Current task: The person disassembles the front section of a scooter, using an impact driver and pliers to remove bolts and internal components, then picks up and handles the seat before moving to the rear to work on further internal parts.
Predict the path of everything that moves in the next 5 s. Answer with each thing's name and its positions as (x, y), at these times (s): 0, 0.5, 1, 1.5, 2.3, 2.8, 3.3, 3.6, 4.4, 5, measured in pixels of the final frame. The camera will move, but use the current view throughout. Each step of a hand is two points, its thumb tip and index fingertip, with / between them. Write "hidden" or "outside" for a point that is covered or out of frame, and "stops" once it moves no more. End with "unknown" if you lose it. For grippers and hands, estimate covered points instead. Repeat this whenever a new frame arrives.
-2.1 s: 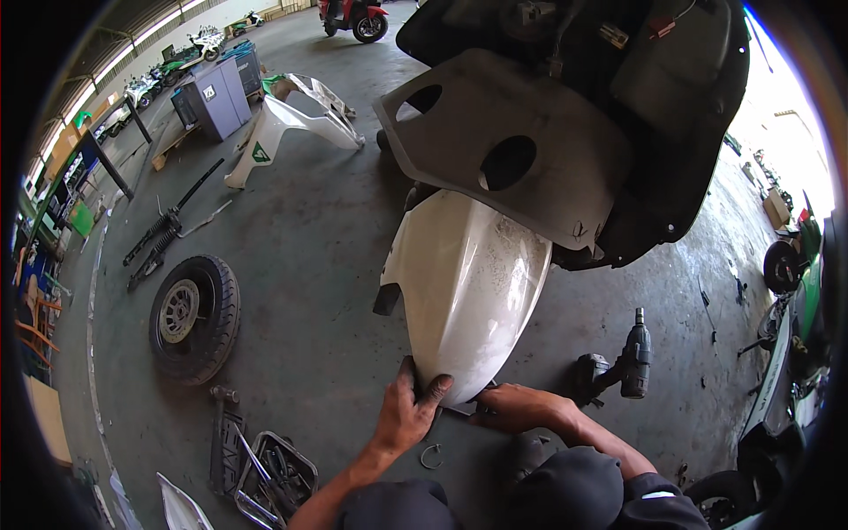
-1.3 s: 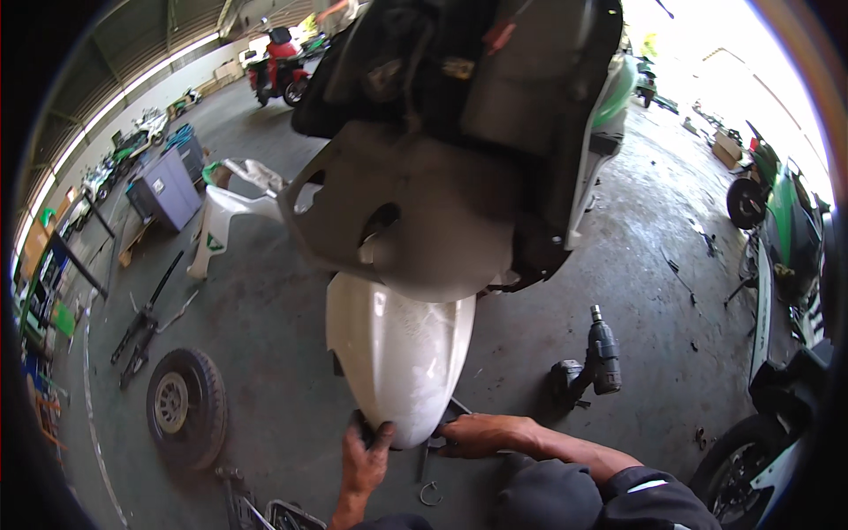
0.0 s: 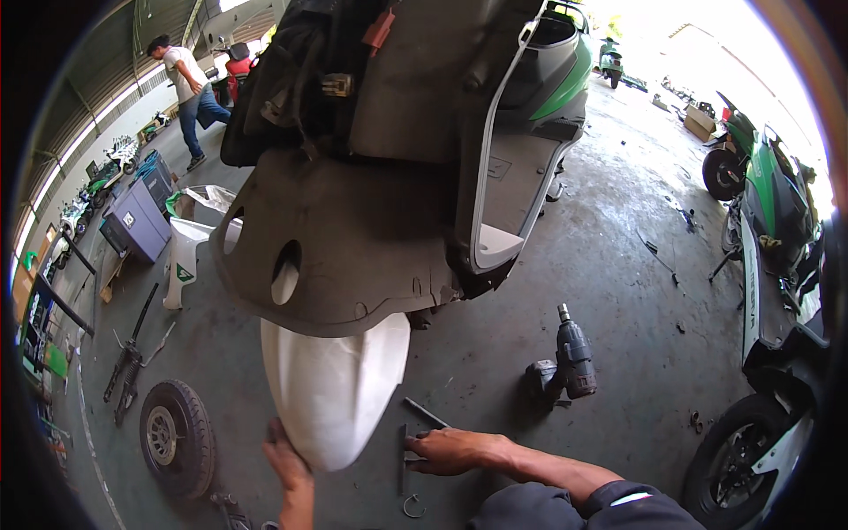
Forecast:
white front fender: (334, 387) (275, 354) (270, 351) (279, 360) (278, 353) (281, 355) (274, 346) (274, 347) (386, 392) (386, 392)
steel axle rod: (427, 413) (427, 413) (427, 413) (427, 413) (427, 413) (427, 413) (427, 413) (427, 413) (387, 486) outside
left hand: (272, 419)/(288, 420) (224, 380)/(236, 375) (248, 375)/(260, 367) (269, 383)/(282, 376) (234, 350)/(253, 348) (233, 359)/(251, 353) (230, 348)/(249, 342) (226, 350)/(246, 342) (392, 462)/(412, 471) outside
right hand: (413, 466)/(410, 448) (405, 469)/(405, 453) (406, 465)/(408, 452) (467, 460)/(468, 446) (463, 463)/(463, 456) (463, 464)/(464, 457) (462, 467)/(467, 455) (462, 467)/(467, 457) (437, 506)/(426, 503) (508, 361)/(496, 349)

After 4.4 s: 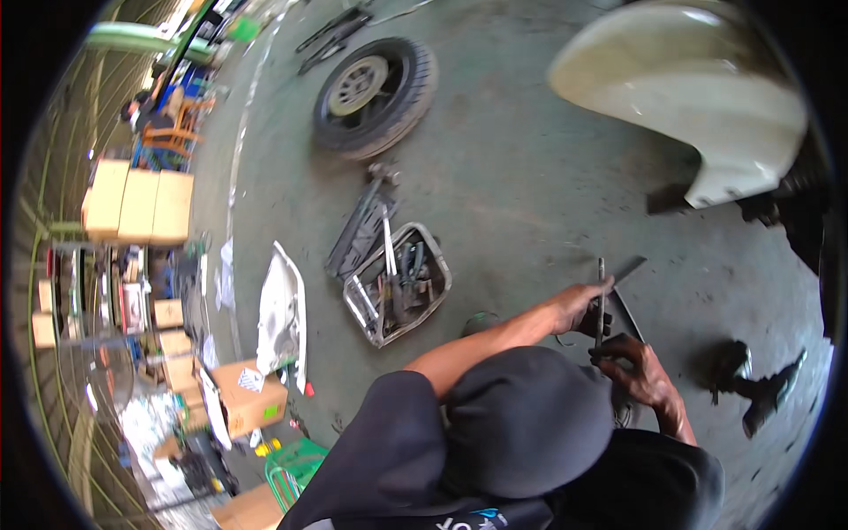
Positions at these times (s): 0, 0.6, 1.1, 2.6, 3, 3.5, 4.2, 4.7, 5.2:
cordless impact driver: (758, 387) (758, 387) (758, 387) (758, 387) (758, 387) (758, 387) (766, 359) (740, 349) (740, 349)
steel axle rod: (600, 307) (372, 261) (354, 280) stops
silver combination wrench: hidden hidden hidden hidden hidden hidden hidden (438, 314) (551, 339)
chrome socket extension bar: hidden hidden hidden (379, 288) (366, 288) (377, 317) (367, 331) (388, 301) (584, 287)
left hand: (610, 281)/(609, 305) (386, 272)/(385, 276) (363, 296)/(362, 298) (388, 295)/(384, 295) (372, 296)/(367, 299) (388, 325)/(379, 328) (380, 341)/(372, 342) (418, 295)/(412, 306) (600, 307)/(585, 311)
right hand: (605, 368)/(598, 353) (746, 320)/(749, 298) unknown

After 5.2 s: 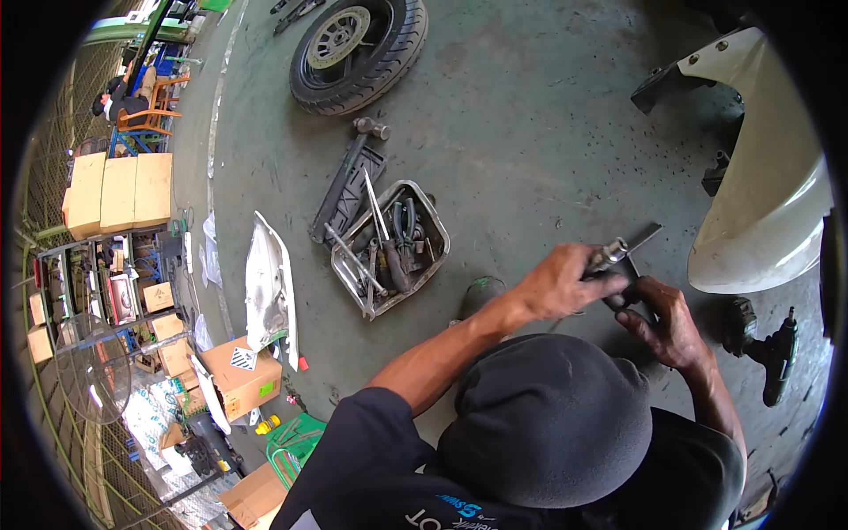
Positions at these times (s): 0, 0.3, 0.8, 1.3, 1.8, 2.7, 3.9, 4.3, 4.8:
cordless impact driver: (768, 350) (768, 350) (772, 346) (761, 375) hidden hidden (640, 6) outside outside
silver combination wrench: (567, 315) hidden hidden hidden hidden (95, 129) hidden outside outside
chrome socket extension bar: (603, 258) (406, 234) (446, 148) (437, 174) (242, 461) (135, 93) hidden outside outside
left hand: (622, 283)/(603, 283) (425, 241)/(403, 245) (470, 167)/(445, 181) (423, 189)/(405, 180) (247, 473)/(243, 465) (136, 93)/(127, 114) unknown
right hand: (628, 321)/(632, 300) (755, 317)/(757, 302) (776, 359)/(796, 332) (741, 420)/(769, 388) unknown

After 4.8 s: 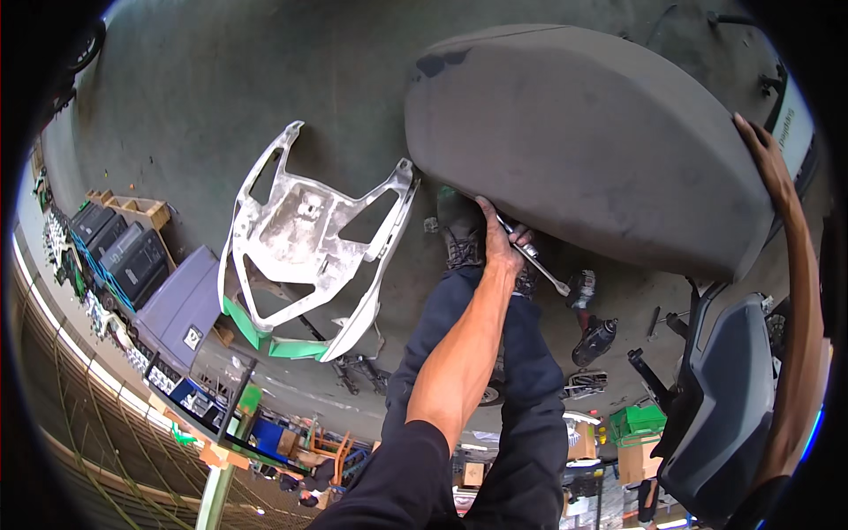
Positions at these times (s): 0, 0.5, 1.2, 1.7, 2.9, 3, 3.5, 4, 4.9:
cordless impact driver: (591, 329) (591, 329) (591, 329) (585, 316) outside outside outside outside (536, 521)
gray scooter seat: (583, 148) (399, 98) (358, 96) (353, 91) stops
silver combination wrench: (538, 265) (332, 221) (299, 225) (387, 270) hidden hidden outside outside outside
chrome socket extension bar: (510, 231) (291, 180) (240, 184) (381, 211) outside outside outside (607, 517) outside
left hand: (474, 197)/(509, 203) (266, 155)/(300, 162) (240, 161)/(258, 167) (393, 215)/(409, 226) outside outside outside outside outside
right hand: (738, 119)/(742, 127) (584, 56)/(604, 68) (554, 172)/(570, 166) (570, 338)/(600, 332) outside outside outside/(529, 529) outside outside/(546, 528)

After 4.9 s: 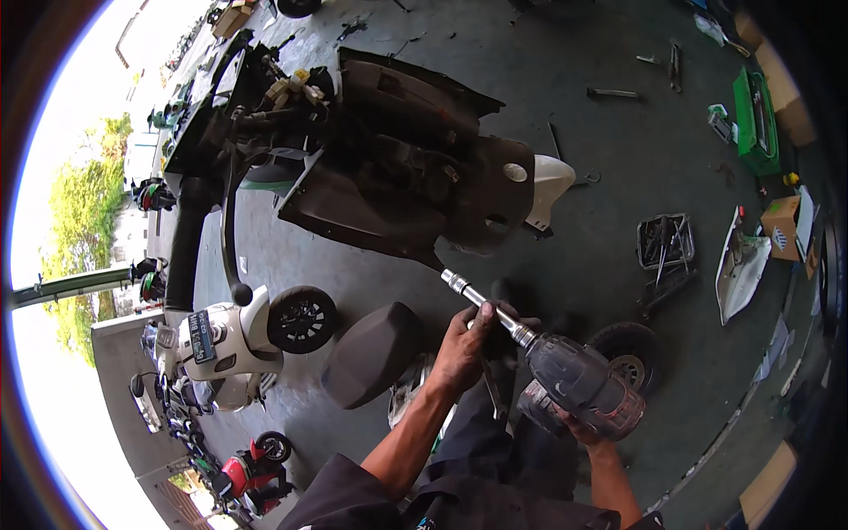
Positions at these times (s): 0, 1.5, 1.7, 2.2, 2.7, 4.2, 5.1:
cordless impact driver: (580, 387) (621, 240) (621, 240) (627, 242) (621, 241) (621, 241) hidden
green-handled pliers: hidden hidden hidden (671, 228) (671, 228) (402, 155) (378, 166)
silver combination wrench: (490, 384) hidden (579, 287) (572, 314) (565, 308) hidden (484, 326)
chrome socket extension bar: (488, 307) (631, 163) (630, 180) (638, 193) stops
left hand: (486, 301)/(511, 312) (619, 217)/(609, 221) (578, 233)/(574, 244) (573, 279)/(570, 293) (567, 280)/(564, 296) (504, 266)/(513, 273) (465, 277)/(476, 278)
right hand: (551, 411)/(563, 380) (615, 264)/(631, 246) (614, 246)/(638, 241) (620, 244)/(639, 242) (645, 241)/(645, 249) (385, 145)/(386, 152) (342, 139)/(346, 150)

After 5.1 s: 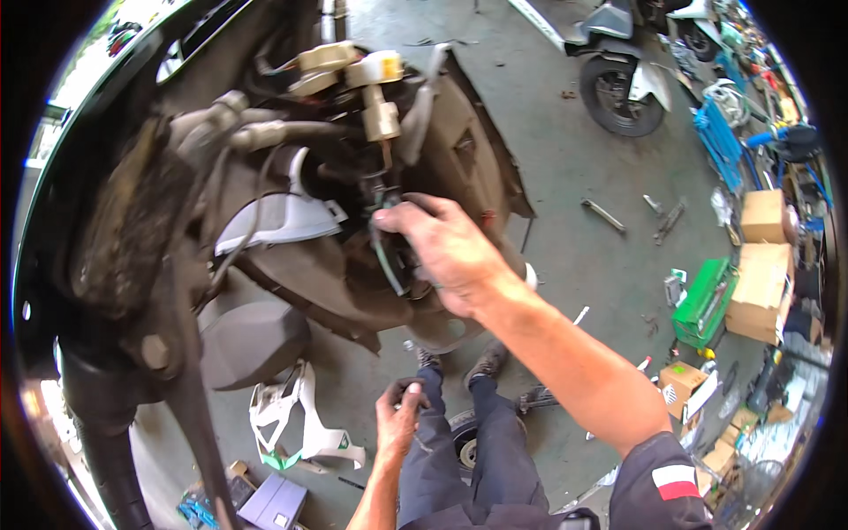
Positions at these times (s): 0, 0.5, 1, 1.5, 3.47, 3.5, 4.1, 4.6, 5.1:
green-handled pliers: (392, 241) (385, 231) (402, 234) (490, 333) (502, 361) (504, 361) (447, 233) (422, 226) (406, 225)
silver combination wrench: (419, 440) (421, 437) (424, 438) hidden (423, 272) (423, 272) hidden hidden hidden
left hand: (416, 385)/(422, 383) (420, 386)/(425, 385) (425, 389)/(430, 387) (391, 292)/(394, 282) (367, 197)/(349, 192) (366, 194)/(349, 189) (384, 223)/(369, 192) (380, 255)/(369, 222) (378, 260)/(368, 228)
right hand: (384, 206)/(378, 224) (375, 186)/(365, 204) (380, 204)/(381, 235) (481, 356)/(476, 362) (495, 380)/(489, 379) (496, 380)/(491, 379) (447, 252)/(463, 259) (399, 206)/(397, 225) (393, 201)/(397, 212)

